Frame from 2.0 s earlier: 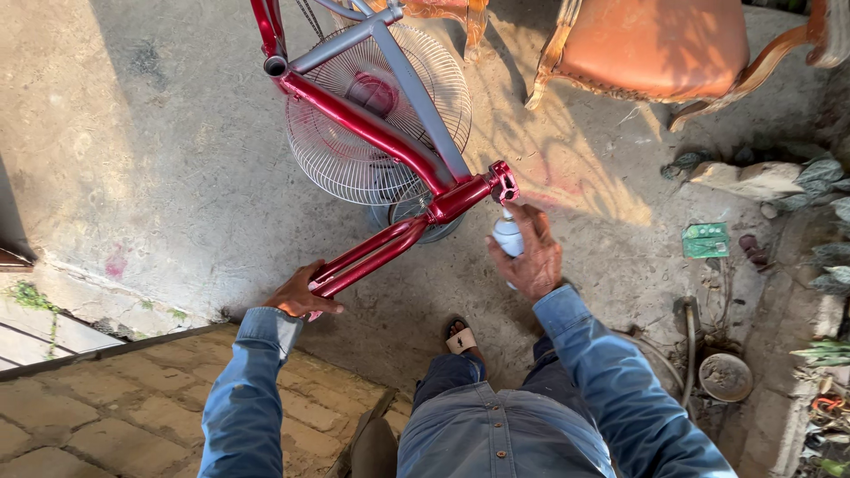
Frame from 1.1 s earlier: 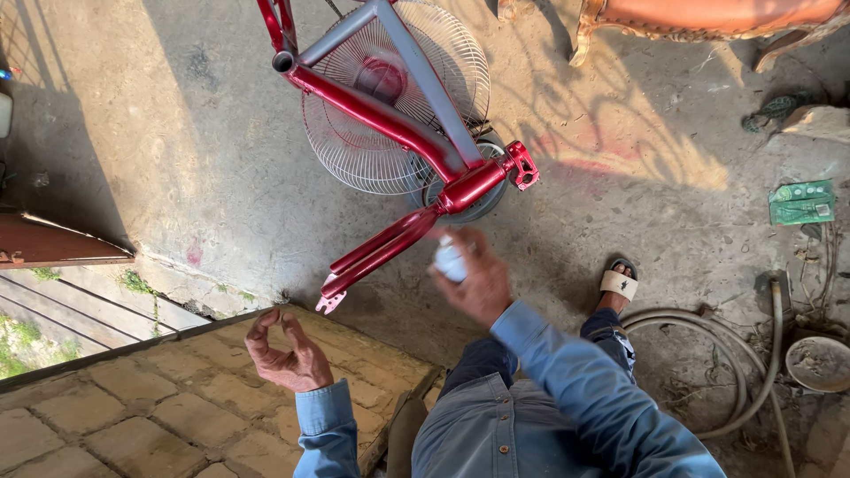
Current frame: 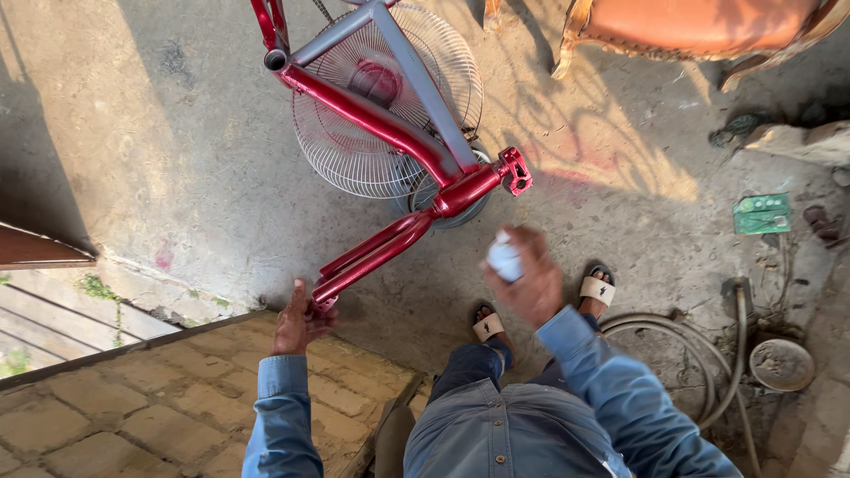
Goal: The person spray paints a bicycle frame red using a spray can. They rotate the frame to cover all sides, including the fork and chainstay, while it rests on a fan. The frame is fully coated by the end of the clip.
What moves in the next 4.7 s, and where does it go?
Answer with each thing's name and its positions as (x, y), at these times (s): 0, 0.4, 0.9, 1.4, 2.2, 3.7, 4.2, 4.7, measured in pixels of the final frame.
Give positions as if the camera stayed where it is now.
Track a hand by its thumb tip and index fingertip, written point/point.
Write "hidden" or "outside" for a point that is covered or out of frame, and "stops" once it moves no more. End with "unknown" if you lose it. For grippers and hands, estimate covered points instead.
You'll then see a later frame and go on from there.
white spray paint can: (505, 260) (550, 219) (544, 207) (539, 201) (560, 196) (527, 224) stops
left hand: (302, 263)/(334, 286) (354, 293)/(331, 268) (358, 289)/(345, 280) (359, 294)/(345, 288) (354, 292)/(344, 285) (344, 254)/(331, 240) (337, 259)/(322, 239) (337, 272)/(326, 254)
right hand: (478, 259)/(499, 222) (523, 214)/(547, 169) (515, 206)/(536, 158) (513, 198)/(532, 153) (533, 182)/(561, 145) (501, 214)/(521, 179) (499, 214)/(523, 174) (500, 210)/(521, 172)

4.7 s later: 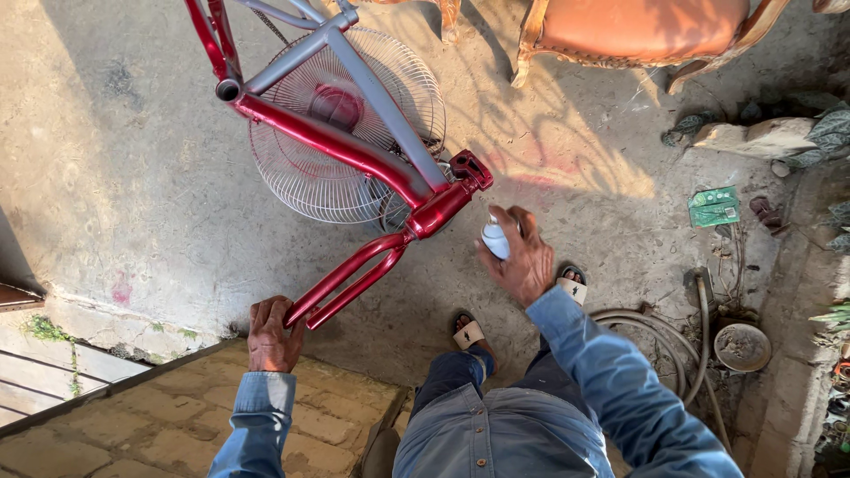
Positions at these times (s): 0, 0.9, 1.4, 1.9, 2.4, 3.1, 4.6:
white spray paint can: (495, 240) (528, 197) (530, 196) (531, 198) (518, 218) (516, 197) (537, 226)
red bicycle frame with fork: (353, 151) (353, 151) (352, 151) (354, 151) (353, 151) (339, 149) (371, 149)
left hand: (309, 303)/(296, 286) (326, 321)/(314, 288) (329, 323)/(316, 296) (334, 321)/(320, 297) (333, 323)/(322, 302) (332, 326)/(333, 312) (357, 320)/(356, 317)
right hand: (470, 230)/(487, 191) (500, 182)/(529, 145) (504, 180)/(530, 143) (506, 178)/(533, 143) (492, 207)/(512, 171) (502, 206)/(496, 170) (543, 243)/(503, 215)

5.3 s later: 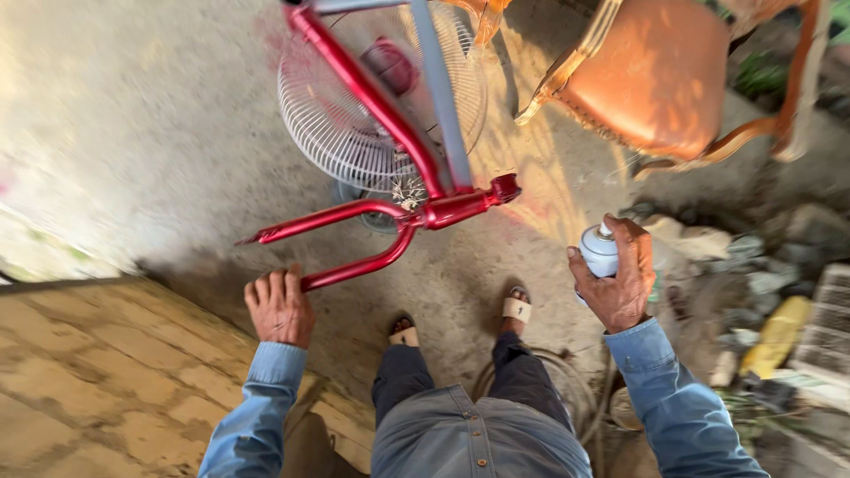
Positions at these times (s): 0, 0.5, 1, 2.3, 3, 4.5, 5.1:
white spray paint can: (599, 252) (566, 249) (552, 240) (505, 238) (502, 249) (546, 240) (534, 157)
left hand: (301, 273)/(298, 250) (263, 269)/(263, 253) (253, 266)/(249, 243) (332, 361)/(294, 340) (436, 421)/(399, 412) (522, 321)/(516, 323) (508, 277)/(506, 288)
right hand: (573, 250)/(609, 218) (539, 251)/(568, 217) (521, 243)/(547, 206) (489, 253)/(495, 215) (484, 268)/(491, 230) (531, 258)/(532, 219) (511, 176)/(512, 132)

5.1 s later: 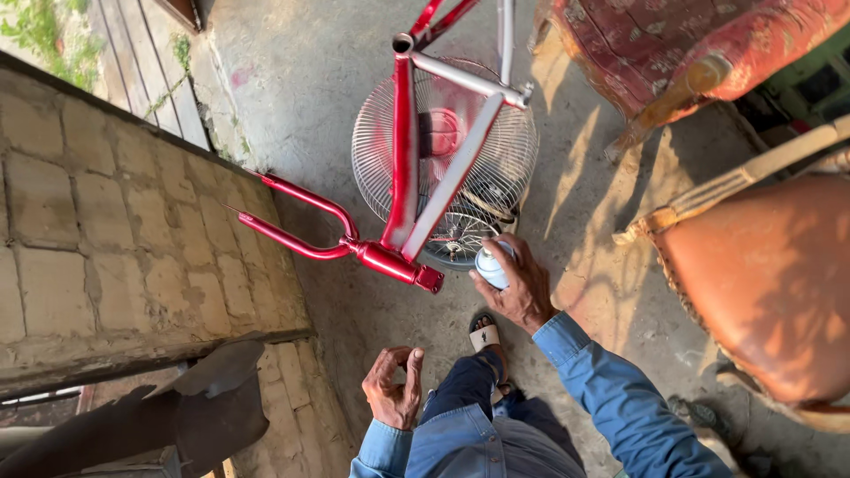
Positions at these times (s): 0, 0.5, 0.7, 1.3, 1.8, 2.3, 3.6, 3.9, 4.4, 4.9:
white spray paint can: (494, 266) (529, 161) (516, 155) (544, 130) (519, 169) (499, 176) (472, 251) (488, 246) (463, 235) (444, 220)
left hand: (418, 349)/(411, 356) (416, 317)/(411, 321) (429, 315)/(424, 320) (461, 311)/(458, 315) (457, 299)/(452, 304) (462, 304)/(458, 306) (406, 334)/(402, 339) (397, 338)/(394, 345) (385, 335)/(385, 342) (392, 306)/(384, 308)
right hand: (469, 269)/(482, 233) (501, 157)/(526, 114) (503, 138)/(516, 112) (522, 129)/(540, 89) (495, 170)/(505, 127) (483, 187)/(485, 139) (466, 257)/(465, 219) (469, 252)/(476, 214) (449, 245)/(444, 204) (434, 232)/(428, 191)

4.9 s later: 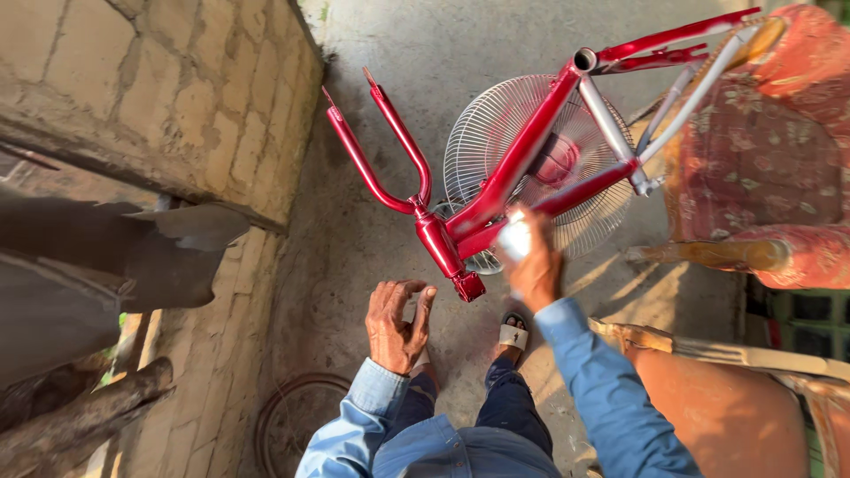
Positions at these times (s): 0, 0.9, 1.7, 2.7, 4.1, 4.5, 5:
white spray paint can: (514, 240) (632, 98) (547, 201) (526, 285) (696, 220) (648, 241) (688, 184)
left hand: (433, 292)/(422, 288) (494, 295)/(488, 294) (506, 293)/(500, 293) (505, 331)/(501, 333) (573, 318)/(569, 317) (566, 332)/(562, 332) (548, 348)/(542, 348)
right hand: (496, 243)/(519, 206) (601, 92)/(640, 37) (523, 207)/(542, 159) (499, 286)/(511, 243) (669, 215)/(713, 181) (625, 241)/(652, 202) (665, 186)/(695, 150)

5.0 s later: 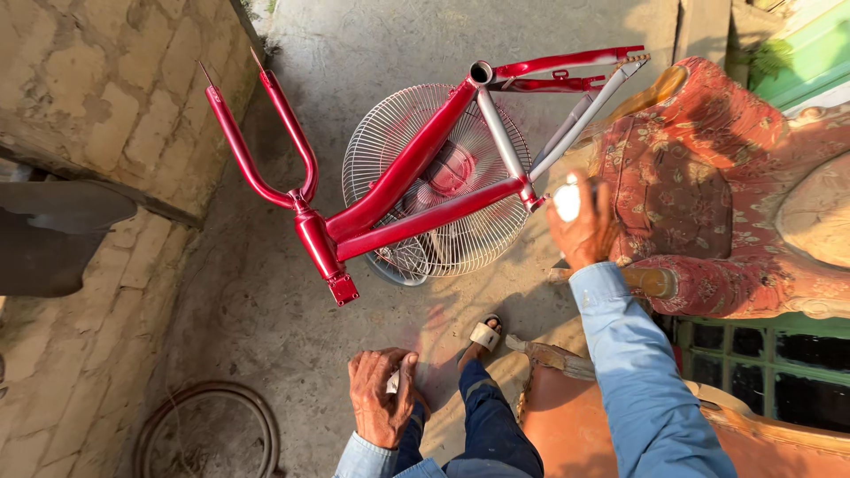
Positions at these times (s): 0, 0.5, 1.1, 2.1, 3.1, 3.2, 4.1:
white spray paint can: (567, 203) (558, 267) (559, 248) (548, 274) (652, 106) (610, 146) (656, 88)
left hand: (413, 357)/(408, 358) (417, 356)/(412, 354) (447, 340)/(443, 339) (424, 350)/(420, 348) (536, 251)/(532, 250) (535, 246)/(531, 245) (564, 226)/(561, 227)
right hand: (549, 204)/(573, 170) (539, 262)/(566, 234) (540, 252)/(561, 224) (529, 276)/(547, 248) (627, 96)/(669, 60) (581, 148)/(622, 100) (629, 85)/(666, 43)

